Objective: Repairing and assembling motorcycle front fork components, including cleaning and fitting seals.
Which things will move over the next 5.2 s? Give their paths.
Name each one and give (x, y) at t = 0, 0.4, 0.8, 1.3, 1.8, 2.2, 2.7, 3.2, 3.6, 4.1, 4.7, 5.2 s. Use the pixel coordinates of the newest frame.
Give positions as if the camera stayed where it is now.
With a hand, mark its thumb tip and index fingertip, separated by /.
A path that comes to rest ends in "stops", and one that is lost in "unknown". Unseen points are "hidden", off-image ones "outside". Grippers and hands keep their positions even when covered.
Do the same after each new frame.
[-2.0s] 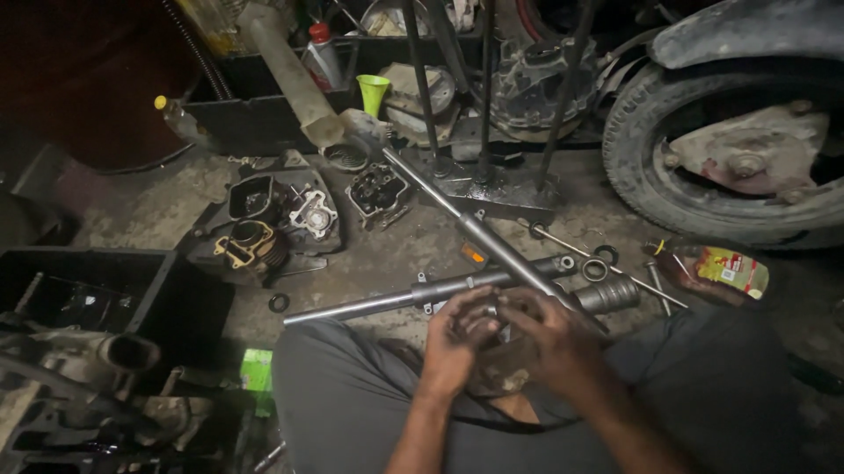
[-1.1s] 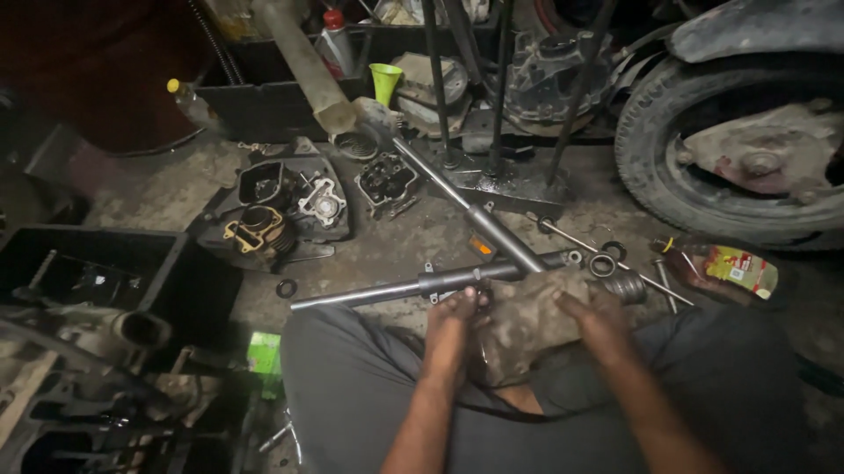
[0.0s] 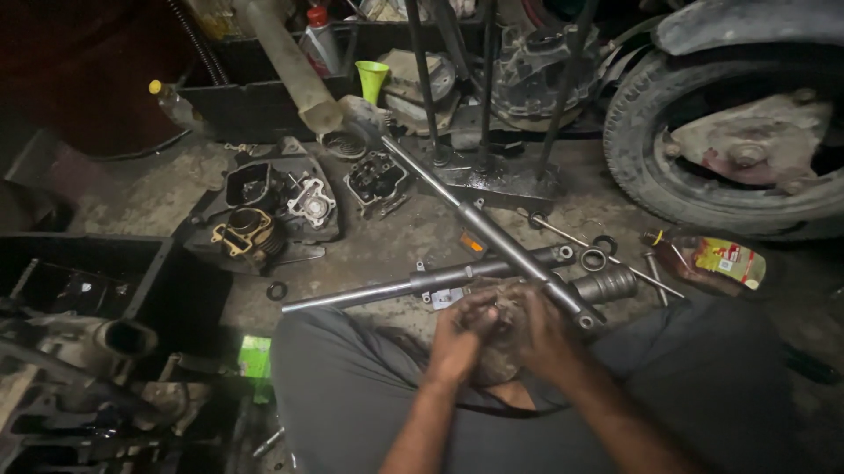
dirty brown rag: (508, 336) (510, 329) (524, 341) (514, 327) (511, 347) stops
small black rubber fork seal: (498, 317) (497, 318) (515, 330) (486, 309) (501, 314) (504, 319) (505, 314) (512, 319) (506, 320) (510, 318) (517, 316) (518, 315)
left hand: (497, 315)/(499, 297) (500, 326)/(498, 300) (512, 344)/(523, 312) (487, 304)/(494, 297) (495, 302)/(507, 305) (501, 307)/(510, 313) (507, 315)/(506, 308) (506, 313)/(504, 321) (505, 317)/(503, 309) (509, 314)/(508, 322) (525, 330)/(518, 306) (525, 330)/(520, 300)
right hand: (518, 312)/(514, 298) (509, 322)/(517, 290) (525, 313)/(516, 296) (530, 302)/(536, 286) (511, 319)/(509, 307) (512, 324)/(516, 315) (511, 321)/(513, 316) (515, 326)/(516, 315) (516, 321)/(518, 315) (516, 319)/(518, 311) (521, 317)/(524, 311) (518, 312)/(521, 305)

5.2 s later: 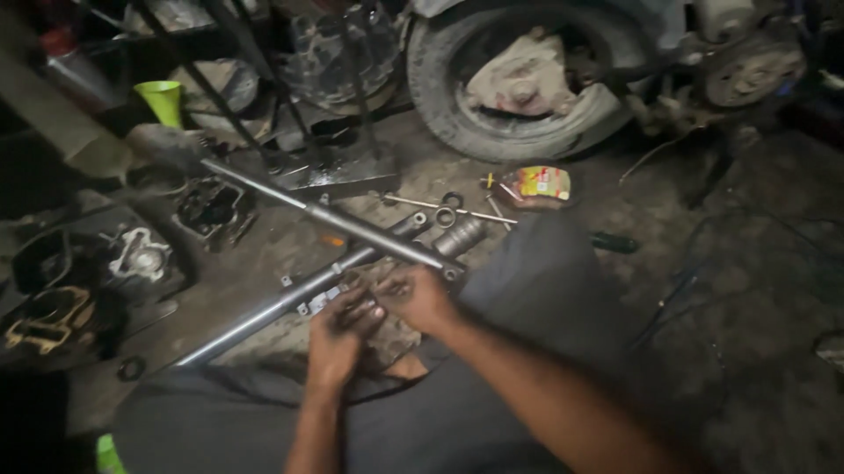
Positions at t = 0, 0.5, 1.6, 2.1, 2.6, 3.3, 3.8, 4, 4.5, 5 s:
small black rubber fork seal: (374, 302) (372, 301) (377, 306) (374, 300) (381, 303) (331, 285) (337, 292) stops
left hand: (380, 314)/(370, 287) (369, 303)/(371, 303) (377, 316)/(378, 293) (370, 307)/(371, 298) (376, 318)/(377, 284) (346, 302)/(321, 270) (349, 302)/(328, 268) (348, 302)/(325, 270) (351, 302)/(329, 269) (349, 298)/(333, 270)
right hand: (377, 298)/(378, 291) (376, 306)/(379, 297) (384, 302)/(383, 299) (380, 304)/(379, 296) (384, 298)/(384, 294) (375, 285)/(357, 269) (374, 295)/(344, 284) (370, 303)/(343, 287) (363, 328)/(335, 286) (370, 319)/(345, 283)

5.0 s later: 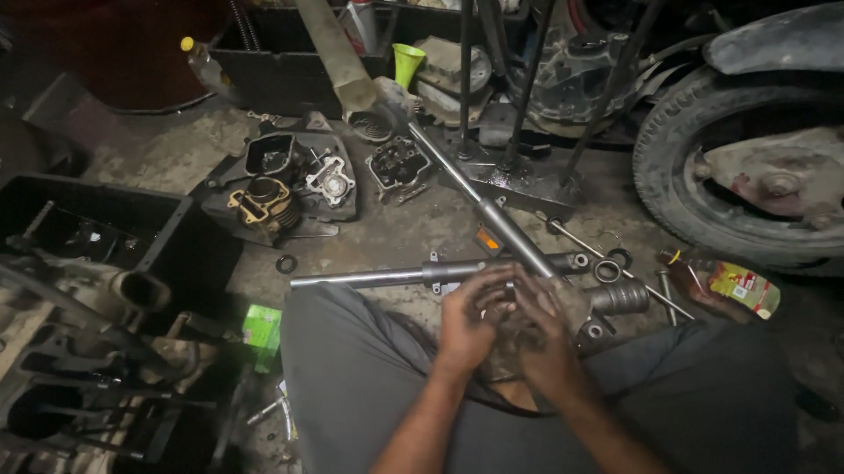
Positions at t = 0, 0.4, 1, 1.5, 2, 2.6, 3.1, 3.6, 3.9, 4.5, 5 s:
small black rubber fork seal: (509, 291) (517, 295) (514, 302) (517, 306) (517, 309) (522, 311) (515, 305) (515, 305) (528, 305) (492, 294) (491, 291)
oil bottle with yellow and red label: (731, 284) (731, 284) (731, 284) (731, 284) (731, 284) (731, 284) (731, 284) (731, 284) (731, 284) (728, 275) (699, 261)
left hand: (514, 303)/(515, 271) (516, 309)/(520, 274) (506, 290)/(519, 296) (513, 296)/(521, 305) (521, 316)/(526, 297) (524, 320)/(539, 298) (507, 301)/(520, 308) (510, 291)/(525, 322) (526, 311)/(528, 302) (510, 296)/(497, 268) (511, 293)/(500, 271)
right hand: (515, 331)/(510, 286) (543, 310)/(553, 288) (543, 315)/(543, 292) (519, 321)/(524, 299) (536, 312)/(555, 283) (564, 303)/(557, 287) (519, 304)/(526, 288) (524, 305)/(529, 306) (530, 306)/(533, 301) (663, 258)/(674, 228) (655, 271)/(651, 247)

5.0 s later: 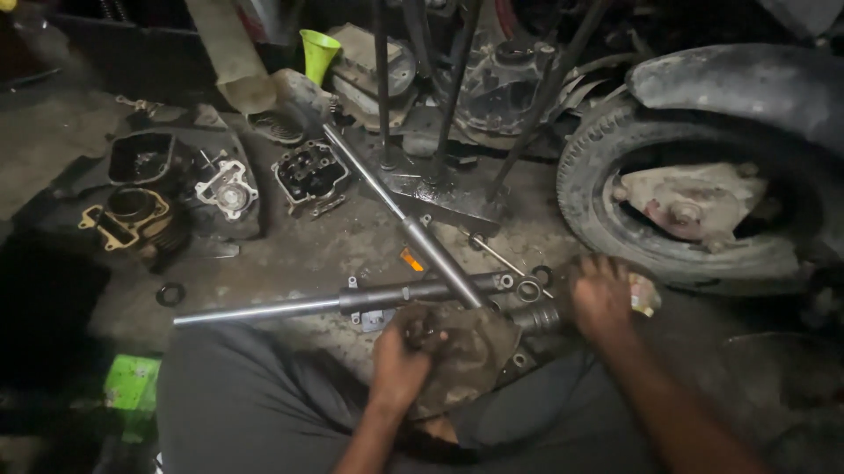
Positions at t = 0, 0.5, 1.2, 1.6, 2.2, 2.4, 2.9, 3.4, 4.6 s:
small black rubber fork seal: (422, 333) (422, 335) (419, 336) (420, 338) (420, 339) (420, 340) (418, 341) (416, 342) (486, 354)
oil bottle with yellow and red label: (622, 290) (557, 249) (553, 232) stops
left hand: (443, 336)/(432, 309) (446, 342)/(434, 315) (442, 343)/(429, 325) (443, 342)/(428, 327) (442, 344)/(424, 329) (443, 344)/(426, 329) (441, 344)/(426, 331) (438, 347)/(425, 334) (490, 376)/(485, 360)
right hand: (582, 296)/(579, 272) (563, 328)/(545, 284) (593, 276)/(593, 266) (587, 304)/(586, 298) (562, 302)/(563, 265) (571, 316)/(563, 266) (571, 312)/(564, 269) (572, 283)/(572, 264) (510, 397)/(499, 344)

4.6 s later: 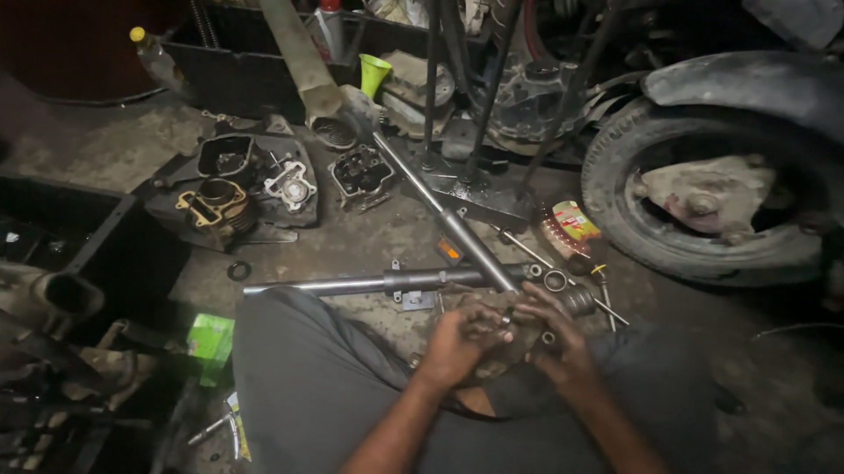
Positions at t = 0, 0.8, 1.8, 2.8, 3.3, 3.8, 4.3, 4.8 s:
small black rubber fork seal: (506, 320) (512, 324) (515, 323) (506, 314) (509, 313) (492, 307) (499, 301) (504, 305)
left hand: (509, 339)/(506, 326) (512, 342)/(509, 333) (510, 339)/(514, 334) (501, 326)/(504, 320) (500, 334)/(505, 325) (489, 315)/(493, 313) (493, 318)/(494, 312) (491, 329)/(506, 319)
right hand: (528, 358)/(517, 310) (531, 336)/(517, 299) (527, 333)/(514, 301) (517, 349)/(513, 301) (520, 352)/(506, 303) (504, 354)/(502, 295) (515, 335)/(508, 299) (536, 365)/(495, 321)

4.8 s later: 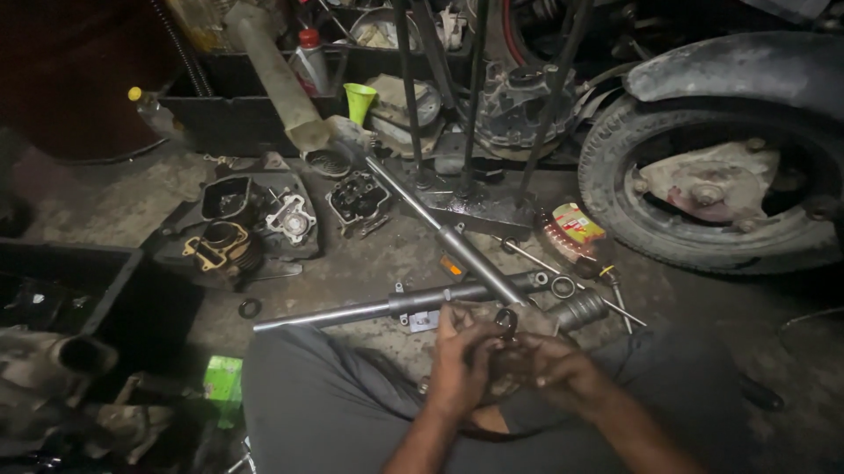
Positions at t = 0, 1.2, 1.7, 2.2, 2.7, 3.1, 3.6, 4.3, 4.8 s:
dirty brown rag: (505, 363) (505, 363) (505, 363) (505, 363) (505, 363) (505, 363) (501, 344) (485, 391) hidden
small black rubber fork seal: (505, 320) (502, 319) (506, 328) (505, 325) (496, 318) (494, 317) (453, 292) (441, 295) (413, 302)
left hand: (494, 345)/(507, 334) (495, 347)/(506, 337) (498, 344)/(502, 335) (497, 338)/(498, 332) (483, 328)/(493, 321) (491, 332)/(499, 325) (458, 309)/(454, 300) (443, 310)/(442, 301) (419, 314)/(417, 310)
right hand: (543, 378)/(499, 337) (548, 363)/(507, 348) (518, 364)/(502, 312) (523, 370)/(514, 313) (518, 376)/(519, 303) (515, 410)/(499, 323) (519, 347)/(539, 303) (496, 380)/(495, 379) (460, 306)/(462, 259)

